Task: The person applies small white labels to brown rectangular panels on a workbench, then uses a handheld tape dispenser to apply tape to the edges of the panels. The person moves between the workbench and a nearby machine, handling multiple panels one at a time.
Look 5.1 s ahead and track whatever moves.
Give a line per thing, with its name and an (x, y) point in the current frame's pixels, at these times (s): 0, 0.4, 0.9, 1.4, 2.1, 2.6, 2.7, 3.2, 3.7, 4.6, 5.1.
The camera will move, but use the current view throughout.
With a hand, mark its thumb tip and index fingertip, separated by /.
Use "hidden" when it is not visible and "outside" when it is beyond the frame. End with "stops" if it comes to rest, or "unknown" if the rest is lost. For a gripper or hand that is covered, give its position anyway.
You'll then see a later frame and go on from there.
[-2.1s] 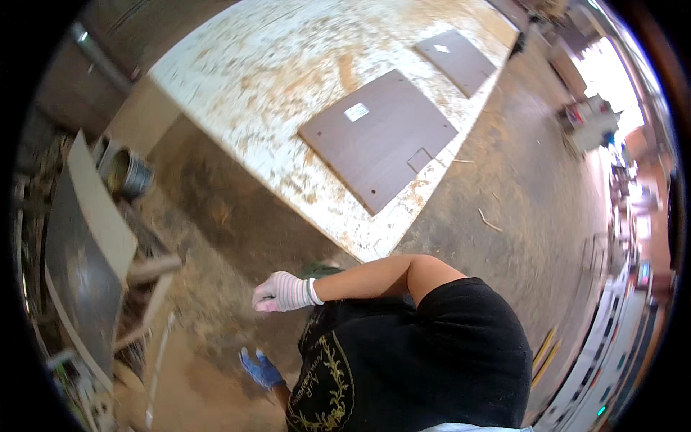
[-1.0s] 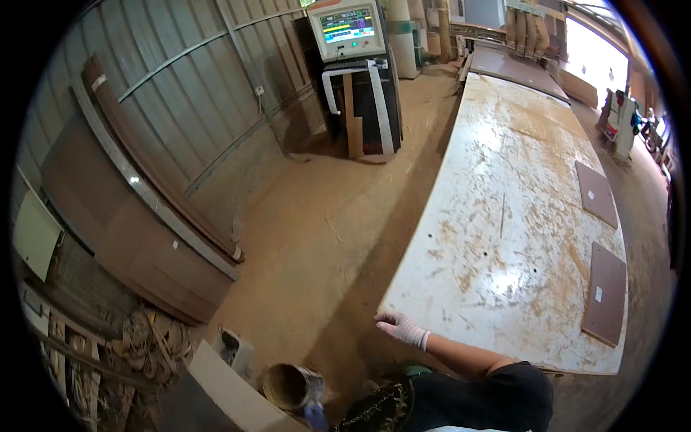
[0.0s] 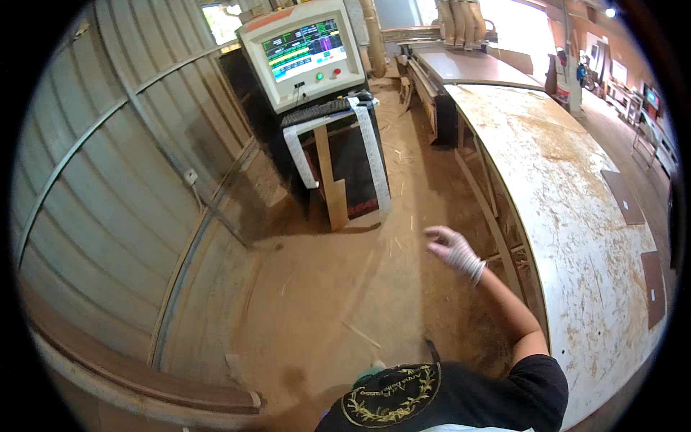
orange and blue tape dispenser: (261, 5) (261, 5) (261, 5) (293, 5) (385, 50) (460, 287) (460, 319) (490, 426) outside hidden hidden
left hand: (336, 396)/(334, 398) (313, 267)/(310, 268) (332, 249)/(330, 254) (317, 147)/(317, 150) (351, 168)/(353, 171) (430, 249)/(467, 245) (444, 285)/(475, 287) (507, 412)/(522, 420) outside unknown
right hand: (427, 245)/(426, 231) (420, 78)/(424, 66) (338, 9)/outside outside (385, 72)/(387, 65) (420, 260)/(430, 262) (424, 291)/(435, 295) (500, 421)/outside unknown

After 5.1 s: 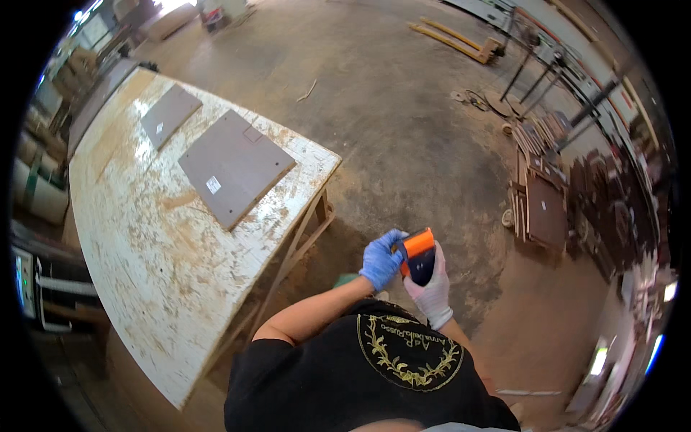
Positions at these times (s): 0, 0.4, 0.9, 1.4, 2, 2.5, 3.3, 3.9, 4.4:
orange and blue tape dispenser: (417, 257) (401, 155) (378, 76) (266, 71) (218, 104) (221, 113) (220, 111) (225, 115) (223, 103)
left hand: (401, 242)/(403, 236) (340, 136)/(341, 137) (260, 150)/(258, 152) (284, 185)/(286, 200) (285, 175)/(288, 181) (290, 179)/(293, 184) (270, 159)/(259, 165) (252, 114)/(236, 129) (255, 109)/(234, 126)
right hand: (407, 275)/(434, 242) (416, 170)/(408, 141) (390, 77)/(374, 68) (274, 60)/(258, 66) (220, 90)/(209, 105) (220, 100)/(210, 116) (221, 98)/(210, 114) (226, 101)/(215, 118) (232, 103)/(228, 107)

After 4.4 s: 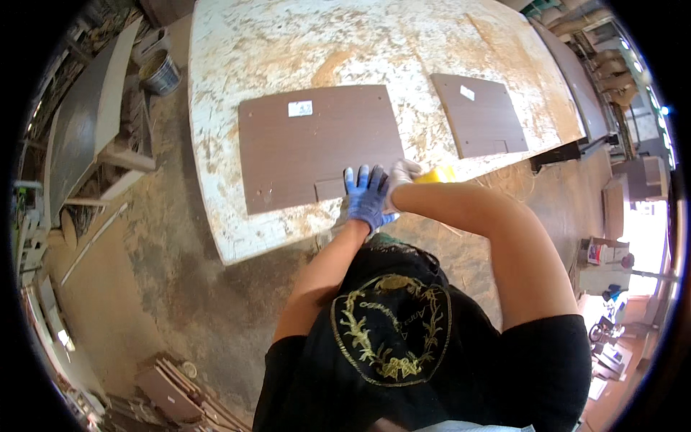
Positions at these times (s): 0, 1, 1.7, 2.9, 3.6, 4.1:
orange and blue tape dispenser: (430, 176) (533, 230) (546, 181) (520, 140) stops
left hand: (395, 216)/(388, 177) (520, 197)/(518, 209) (458, 133)/(455, 139) (457, 143)/(457, 127) (466, 166)/(456, 139) (468, 166)/(459, 139)
right hand: (421, 188)/(418, 181) (529, 247)/(541, 222) (550, 193)/(548, 171) (531, 150)/(523, 134) (532, 142)/(520, 131) (518, 139)/(516, 136)

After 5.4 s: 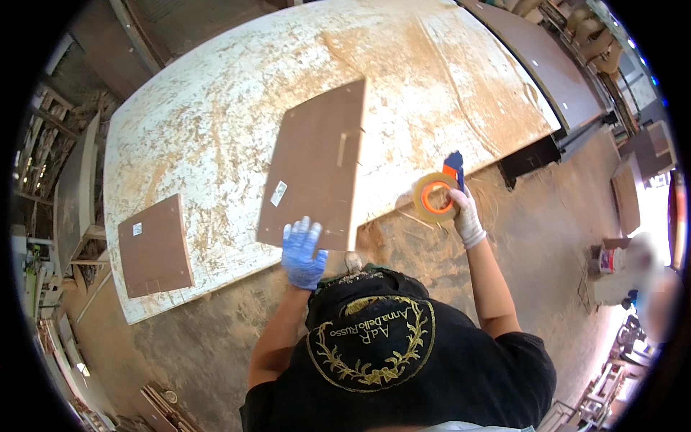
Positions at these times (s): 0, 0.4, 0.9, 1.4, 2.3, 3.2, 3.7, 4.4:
orange and blue tape dispenser: (441, 190) (401, 201) (361, 174) (330, 177) (327, 180) (329, 210) (328, 210) (325, 214)
brown notched panel with tilted label: (315, 167) (265, 189) (287, 200) (286, 201) (289, 196) (291, 199) stops
left hand: (322, 244)/(313, 225) (272, 256)/(271, 254) (262, 248)/(241, 244) (270, 235)/(243, 229) (262, 232)/(240, 219) (273, 249)/(279, 231) (273, 249)/(280, 230) (269, 251)/(274, 231)
right hand: (454, 190)/(448, 184) (416, 197)/(412, 196) (377, 166)/(370, 170) (340, 171)/(339, 163) (336, 173)/(335, 164) (341, 204)/(340, 199) (337, 209)/(340, 198) (332, 213)/(335, 201)

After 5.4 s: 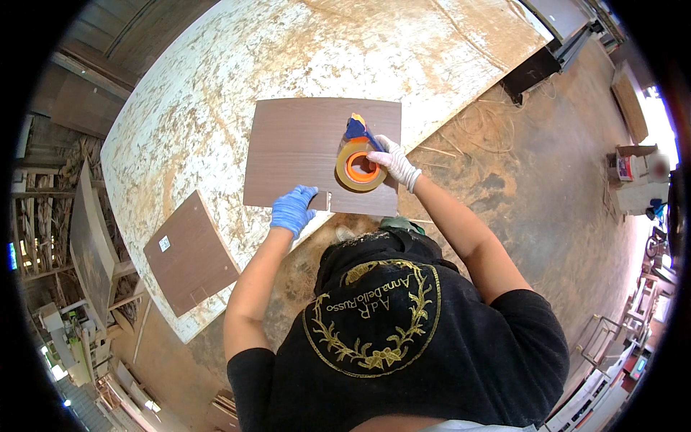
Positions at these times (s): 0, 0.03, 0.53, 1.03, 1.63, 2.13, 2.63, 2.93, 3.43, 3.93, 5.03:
orange and blue tape dispenser: (361, 159) (361, 159) (363, 161) (361, 162) (440, 152) (422, 181) (369, 218) (372, 203) (351, 197) (346, 198) (402, 200)
left hand: (315, 212)/(315, 193) (315, 212)/(316, 194) (315, 209)/(323, 204) (307, 207)/(300, 185) (425, 231)/(428, 222) (411, 199)/(394, 175) (328, 208)/(330, 205) (273, 188)/(270, 187) (273, 191)/(264, 189) (303, 204)/(284, 181) (375, 235)/(383, 198)
right hand: (368, 155)/(365, 144) (368, 155)/(366, 143) (368, 157)/(366, 146) (367, 155)/(365, 145) (458, 156)/(442, 149) (435, 205)/(437, 168) (381, 235)/(377, 203) (387, 218)/(378, 190) (368, 213)/(362, 184) (365, 211)/(362, 185) (413, 212)/(410, 194)

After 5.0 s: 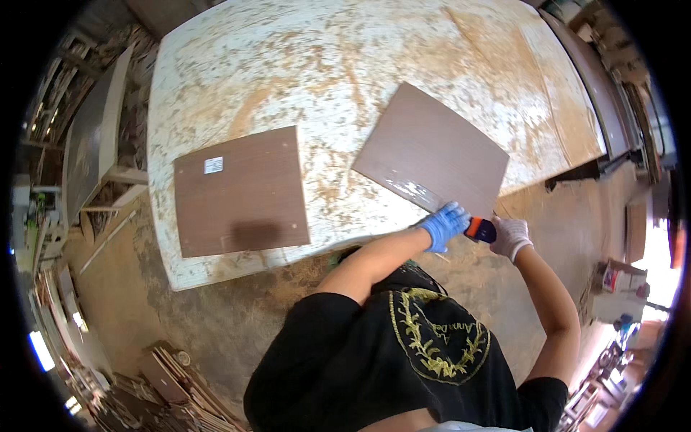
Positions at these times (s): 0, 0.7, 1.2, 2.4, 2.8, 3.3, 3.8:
orange and blue tape dispenser: (480, 230) (505, 311) (429, 186) (430, 174) (430, 174) (430, 174) hidden
brown notched panel with straight label: (241, 192) (241, 192) (241, 192) (256, 241) (222, 230) (259, 232) (234, 237)
left hand: (446, 251)/(467, 222) (446, 262)/(463, 245) (257, 278)/(242, 268) (206, 293)/(195, 281) (138, 237)/(111, 211) (239, 292)/(216, 271) (321, 342)/(319, 327)
right hand: (496, 243)/(496, 228) (489, 309)/(494, 291) (434, 220)/(445, 182) (346, 259)/(353, 239) (297, 262)/(320, 242) (300, 308)/(295, 309) (341, 357)/(344, 354)

